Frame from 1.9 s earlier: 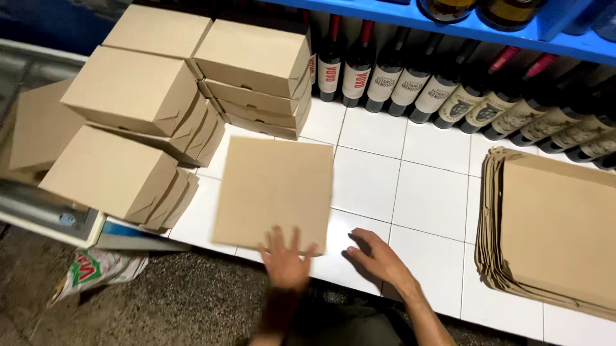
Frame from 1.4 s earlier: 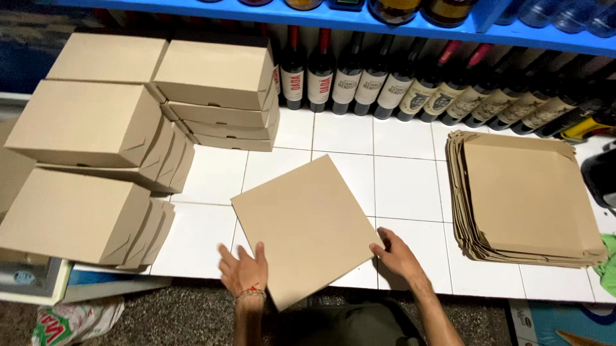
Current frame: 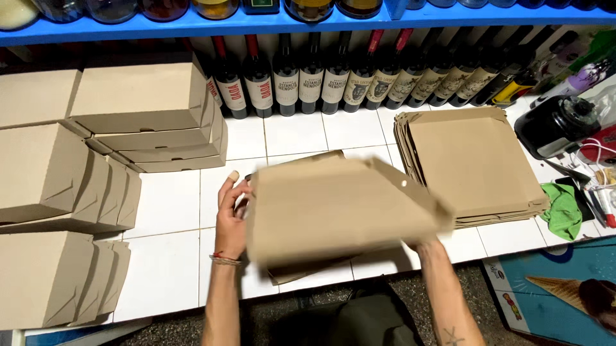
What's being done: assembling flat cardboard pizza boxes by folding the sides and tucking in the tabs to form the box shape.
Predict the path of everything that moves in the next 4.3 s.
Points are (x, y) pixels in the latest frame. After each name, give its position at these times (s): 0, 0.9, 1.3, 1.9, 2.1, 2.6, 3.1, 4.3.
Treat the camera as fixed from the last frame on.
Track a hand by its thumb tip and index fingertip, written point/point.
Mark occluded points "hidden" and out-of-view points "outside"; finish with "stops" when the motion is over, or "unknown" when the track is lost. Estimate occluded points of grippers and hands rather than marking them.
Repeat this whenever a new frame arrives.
brown cardboard pizza box lid: (342, 211) (325, 189) (325, 188) (328, 191) (328, 193) (310, 190) (309, 188) (317, 192)
left hand: (264, 210)/(250, 195) (296, 266)/(294, 262) (301, 257)/(297, 258) (297, 257)/(295, 253) (298, 258)/(293, 256) (263, 246)/(262, 243) (325, 250)/(325, 240) (380, 253)/(388, 247)
right hand: (396, 202)/(395, 193) (387, 179)/(385, 173) (322, 242)/(319, 233) (304, 252)/(306, 252) (306, 252)/(306, 255) (336, 252)/(335, 245) (379, 229)/(371, 218) (374, 190)/(370, 193)

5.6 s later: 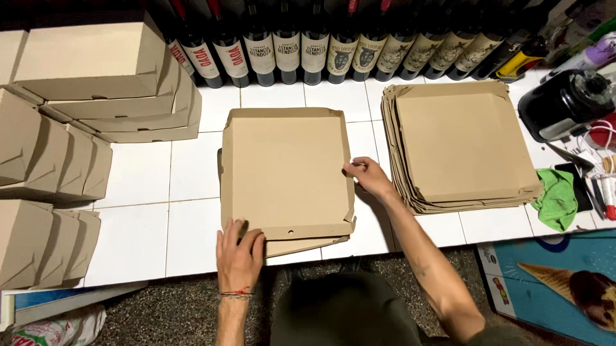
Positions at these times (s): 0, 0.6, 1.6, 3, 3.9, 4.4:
brown cardboard pizza box lid: (287, 173) (297, 172) (298, 208) (284, 217) (298, 191) (420, 189)
left hand: (262, 240)/(259, 232) (233, 243)/(230, 235) (355, 152)/(357, 149) (331, 158)/(335, 152) (232, 146)/(234, 153) (363, 154)/(364, 151)
right hand: (345, 165)/(353, 162) (359, 178)/(370, 165) (362, 218)/(356, 203) (366, 164)/(364, 163) (382, 163)/(377, 158) (485, 147)/(497, 153)

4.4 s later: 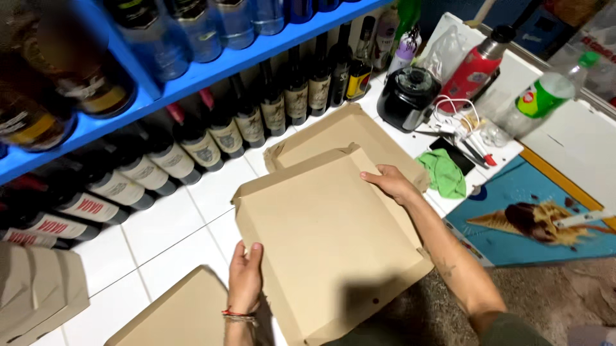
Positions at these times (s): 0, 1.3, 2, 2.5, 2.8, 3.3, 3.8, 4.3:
brown cardboard pizza box lid: (329, 240) (343, 174) stops
brown cardboard pizza box base: (183, 317) (183, 317) (183, 317) (183, 317) (183, 317) outside (170, 321) (173, 316)
left hand: (257, 244)/(259, 237) (295, 196)/(285, 196) (342, 188)/(318, 179) (332, 203)/(320, 187) (265, 291)/(254, 277) outside outside outside
right hand: (362, 174)/(378, 167) (395, 163)/(390, 149) (356, 171)/(360, 153) (376, 163)/(377, 158) (352, 203)/(350, 200) outside/(264, 335) (253, 309)/(250, 285) outside

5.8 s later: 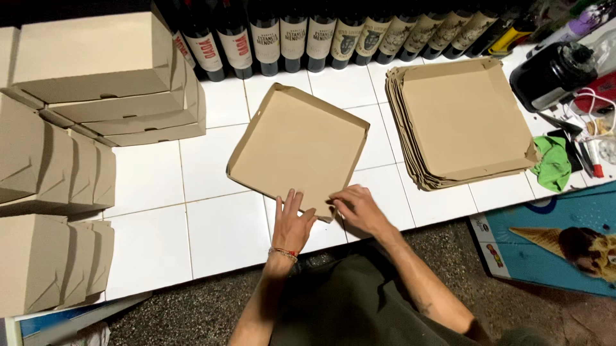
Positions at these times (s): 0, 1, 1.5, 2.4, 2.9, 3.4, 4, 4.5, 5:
brown cardboard pizza box base: (299, 150) (303, 157) (312, 156) (304, 152) (307, 162) (305, 147) (306, 147) (306, 155) (311, 170)
left hand: (317, 217)/(314, 210) (305, 228)/(303, 225) (271, 216)/(275, 209) (319, 210)/(312, 211) (299, 226)/(295, 228) (331, 220)/(327, 210) (339, 211)/(334, 210) (331, 225)/(327, 229) (271, 196)/(241, 182)
right hand: (335, 204)/(331, 200) (342, 229)/(337, 224) (339, 208)/(338, 205) (326, 230)/(332, 228) (359, 199)/(355, 190) (350, 205)/(343, 201) (348, 219)/(356, 216) (351, 210)/(360, 201) (375, 204)/(372, 193)

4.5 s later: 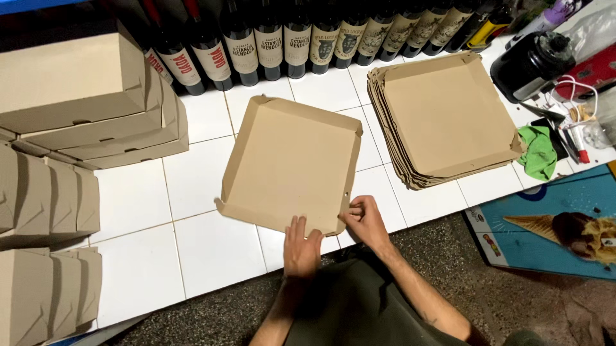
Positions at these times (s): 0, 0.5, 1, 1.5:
brown cardboard pizza box base: (292, 165) (298, 180) (335, 148) (467, 112)
left hand: (322, 234)/(319, 238) (259, 210)/(227, 198) (289, 200)/(285, 199) (433, 143)/(428, 142)
right hand: (341, 217)/(349, 208) (364, 210)/(360, 199) (421, 184)/(423, 172) (533, 137)/(527, 131)

